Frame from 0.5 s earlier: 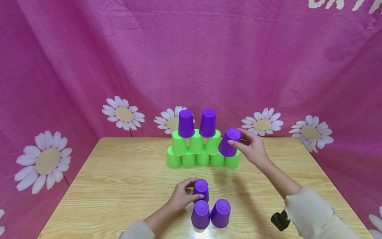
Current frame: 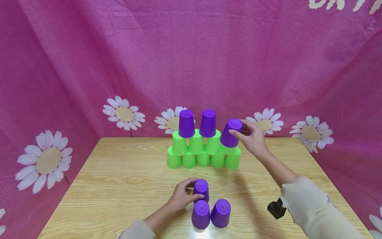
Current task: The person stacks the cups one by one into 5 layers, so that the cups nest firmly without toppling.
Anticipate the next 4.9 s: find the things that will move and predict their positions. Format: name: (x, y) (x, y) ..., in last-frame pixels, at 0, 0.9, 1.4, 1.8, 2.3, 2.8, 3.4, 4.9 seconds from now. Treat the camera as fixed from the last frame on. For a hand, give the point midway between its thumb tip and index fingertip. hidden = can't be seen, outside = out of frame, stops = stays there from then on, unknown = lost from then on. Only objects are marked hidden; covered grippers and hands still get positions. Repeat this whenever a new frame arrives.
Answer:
purple plastic cup: (231, 133) (227, 125) stops
purple plastic cup: (201, 191) (201, 191) (201, 190) (201, 189) (197, 182) (194, 172) (194, 163) (196, 139)
left hand: (204, 184) (203, 184) (204, 184) (203, 182) (199, 173) (196, 164) (196, 156) (198, 132)
right hand: (233, 126) (229, 118) (228, 116) (231, 115) (236, 121) (237, 132) (237, 145) (224, 192)

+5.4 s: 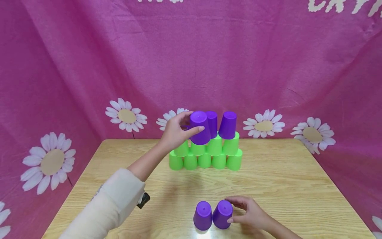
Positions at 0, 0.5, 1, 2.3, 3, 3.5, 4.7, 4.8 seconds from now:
purple plastic cup: (200, 128) (199, 117) (196, 108) (201, 102) (198, 103) stops
purple plastic cup: (223, 214) (222, 214) (223, 215) (227, 194) (227, 193) (227, 185) (231, 168) (232, 166)
left hand: (202, 122) (199, 110) (197, 100) (203, 95) (200, 95) (200, 95) (185, 106) (183, 108)
right hand: (227, 205) (226, 209) (225, 209) (229, 191) (229, 188) (229, 182) (233, 166) (234, 165)

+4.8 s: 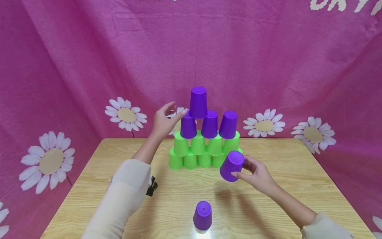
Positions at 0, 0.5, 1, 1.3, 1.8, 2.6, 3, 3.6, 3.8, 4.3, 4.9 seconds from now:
purple plastic cup: (232, 166) (234, 160) (233, 154) (232, 148) (229, 141) (229, 132) (231, 123) (230, 114) (229, 110) (226, 106) (223, 104)
left hand: (183, 107) (178, 123) (178, 136) (180, 144) (184, 158) (189, 177) (194, 187) (200, 201) (201, 203) (202, 207) (205, 210)
right hand: (234, 164) (236, 159) (236, 153) (235, 148) (232, 140) (232, 132) (234, 124) (232, 114) (231, 110) (229, 106) (225, 103)

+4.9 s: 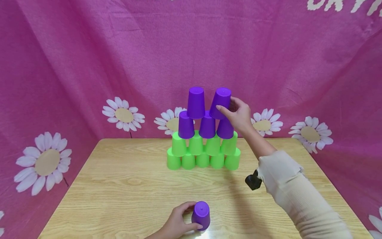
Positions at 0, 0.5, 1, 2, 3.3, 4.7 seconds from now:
purple plastic cup: (201, 216) (201, 216) (200, 213) (196, 198) (191, 178) (191, 156)
left hand: (203, 210) (204, 210) (202, 207) (197, 193) (192, 174) (192, 154)

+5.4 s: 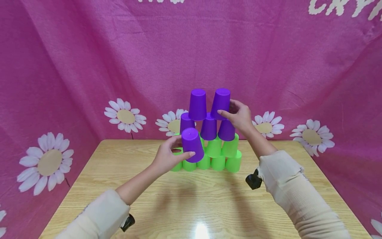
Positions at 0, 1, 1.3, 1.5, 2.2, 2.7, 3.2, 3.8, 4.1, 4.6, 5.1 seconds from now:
purple plastic cup: (193, 145) (196, 115) (199, 109) (200, 103) (206, 85) (205, 81) (209, 80) (212, 79) stops
left hand: (193, 144) (197, 116) (200, 110) (200, 105) (206, 87) (206, 83) (209, 82) (212, 80) (212, 79) (211, 81) (207, 80)

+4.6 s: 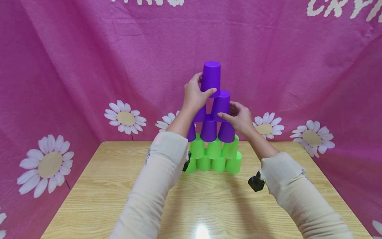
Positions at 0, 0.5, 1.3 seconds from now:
left hand: (210, 82) (206, 82) (182, 96)
right hand: (224, 109) (223, 109) (235, 110)

